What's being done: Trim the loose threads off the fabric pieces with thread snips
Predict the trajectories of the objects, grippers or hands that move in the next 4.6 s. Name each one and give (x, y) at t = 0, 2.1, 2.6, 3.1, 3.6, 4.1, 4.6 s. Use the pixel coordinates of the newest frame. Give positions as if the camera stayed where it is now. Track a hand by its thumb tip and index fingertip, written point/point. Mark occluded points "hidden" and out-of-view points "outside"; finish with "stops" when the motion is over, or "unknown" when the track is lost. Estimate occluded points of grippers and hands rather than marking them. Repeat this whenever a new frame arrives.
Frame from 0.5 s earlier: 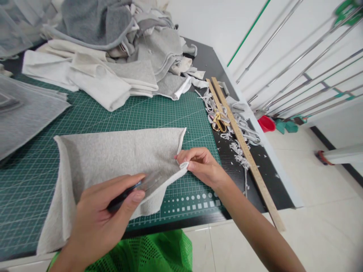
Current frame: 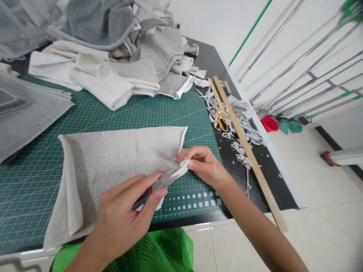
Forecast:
light gray fabric piece: (118, 168) (129, 175) (122, 174) (128, 171) stops
blue-handled thread snips: (158, 185) (92, 189) (107, 197) (100, 200) (96, 203) (98, 203) (101, 202)
left hand: (160, 189)/(164, 177) (101, 191)/(101, 170) (111, 197)/(117, 179) (99, 205)/(108, 181) (93, 208)/(102, 185) stops
right hand: (187, 165)/(186, 162) (194, 180)/(189, 177) (154, 181)/(154, 171) (157, 176)/(154, 176) (230, 134)/(226, 135) (229, 146)/(227, 144) (163, 184)/(156, 174)

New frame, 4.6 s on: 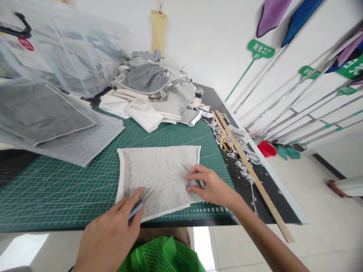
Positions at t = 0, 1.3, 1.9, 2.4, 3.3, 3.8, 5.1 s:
light gray fabric piece: (159, 178) (158, 177) (158, 175) (160, 166) (162, 166) (163, 166) (167, 170)
blue-handled thread snips: (140, 202) (143, 204) (173, 200) (162, 174) (157, 177) (157, 181) hidden
left hand: (136, 207)/(140, 190) (144, 210)/(146, 191) (174, 198)/(176, 196) (176, 180)/(171, 184) (171, 177)/(165, 189) (169, 181)/(164, 191) unknown
right hand: (188, 189)/(182, 180) (249, 168)/(239, 159) (201, 177)/(199, 175) (195, 192)/(192, 186) (190, 184)/(187, 167) (196, 170)/(187, 172) (197, 169)/(191, 173)

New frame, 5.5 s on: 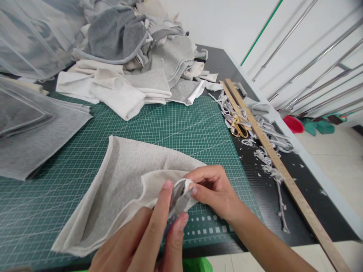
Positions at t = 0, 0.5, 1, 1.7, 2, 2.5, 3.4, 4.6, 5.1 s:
blue-handled thread snips: (175, 210) (175, 201) (163, 207) (174, 202) (174, 202) (174, 201) (173, 206) (168, 207) (172, 204)
left hand: (173, 209)/(172, 185) (169, 206)/(168, 185) (162, 211)/(162, 187) (170, 209)/(168, 188) (171, 207)/(169, 189) (171, 207)/(170, 190) (171, 213)/(168, 193) (168, 209)/(167, 187) (169, 209)/(168, 191)
right hand: (184, 192)/(177, 193) (183, 190)/(176, 187) (185, 187)/(178, 184) (184, 188)/(177, 183) stops

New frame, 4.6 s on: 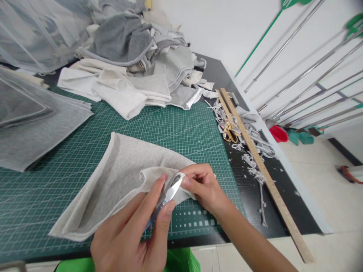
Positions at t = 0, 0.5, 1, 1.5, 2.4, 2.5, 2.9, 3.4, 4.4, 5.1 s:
light gray fabric piece: (132, 178) (131, 179) (131, 178) (132, 180) (137, 180) (137, 181) (137, 180) (138, 180) (138, 176) (146, 187)
blue-handled thread snips: (166, 196) (169, 194) (168, 193) (164, 197) (165, 195) (159, 200) (163, 200) (165, 194) (156, 190) (144, 178)
left hand: (165, 198)/(166, 180) (166, 198)/(167, 183) (161, 202)/(168, 184) (164, 200)/(165, 179) (160, 200)/(164, 182) (158, 201)/(161, 182) (160, 201)/(164, 183) (161, 200)/(164, 181) (163, 191)/(166, 180) (150, 177)/(152, 165)
right hand: (178, 182)/(173, 179) (178, 182)/(172, 179) (179, 182)/(172, 179) (176, 185)/(171, 183) (175, 187)/(170, 187) (175, 186)/(171, 186) (175, 188)/(171, 186) (175, 189)/(171, 186) (174, 183)/(172, 182) (169, 185)/(167, 185)

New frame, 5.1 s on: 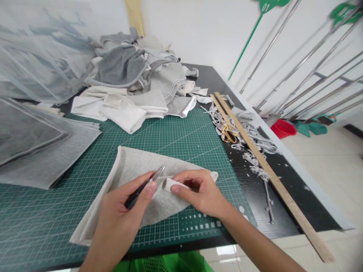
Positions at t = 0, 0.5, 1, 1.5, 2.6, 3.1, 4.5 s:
light gray fabric piece: (150, 193) (147, 204) (146, 206) (149, 205) (149, 200) (149, 195) (144, 185)
blue-handled thread snips: (147, 185) (142, 208) (126, 201) (130, 205) (130, 206) (131, 214) (135, 217)
left hand: (153, 184)/(154, 173) (148, 212)/(152, 194) (135, 203)/(136, 183) (141, 204)/(142, 185) (142, 206)/(142, 186) (143, 213)/(148, 192) (146, 213)/(151, 193)
right hand: (170, 189)/(169, 190) (195, 175)/(190, 175) (181, 204)/(172, 194) (198, 198)/(187, 198) (180, 231)/(163, 218) (169, 218)/(160, 205) (175, 194)/(175, 201)

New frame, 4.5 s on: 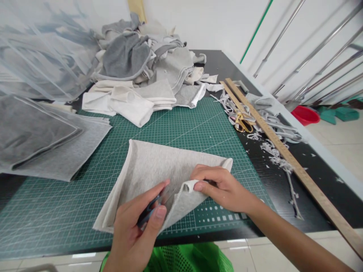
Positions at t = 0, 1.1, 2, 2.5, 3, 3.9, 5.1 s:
light gray fabric piece: (159, 178) (160, 180) (156, 181) (153, 183) (150, 183) (146, 180) (144, 180)
blue-handled thread snips: (152, 209) (181, 200) (180, 197) (183, 222) (187, 216) (193, 204) (192, 202)
left hand: (162, 204)/(166, 185) (183, 208)/(183, 182) (177, 205)/(181, 186) (178, 230)/(179, 201) unknown
right hand: (192, 186)/(191, 194) (196, 188)/(191, 195) (194, 188)/(189, 195) (195, 191)/(189, 190) (200, 191)/(197, 189) (200, 196)/(197, 193) (199, 196)/(197, 190)

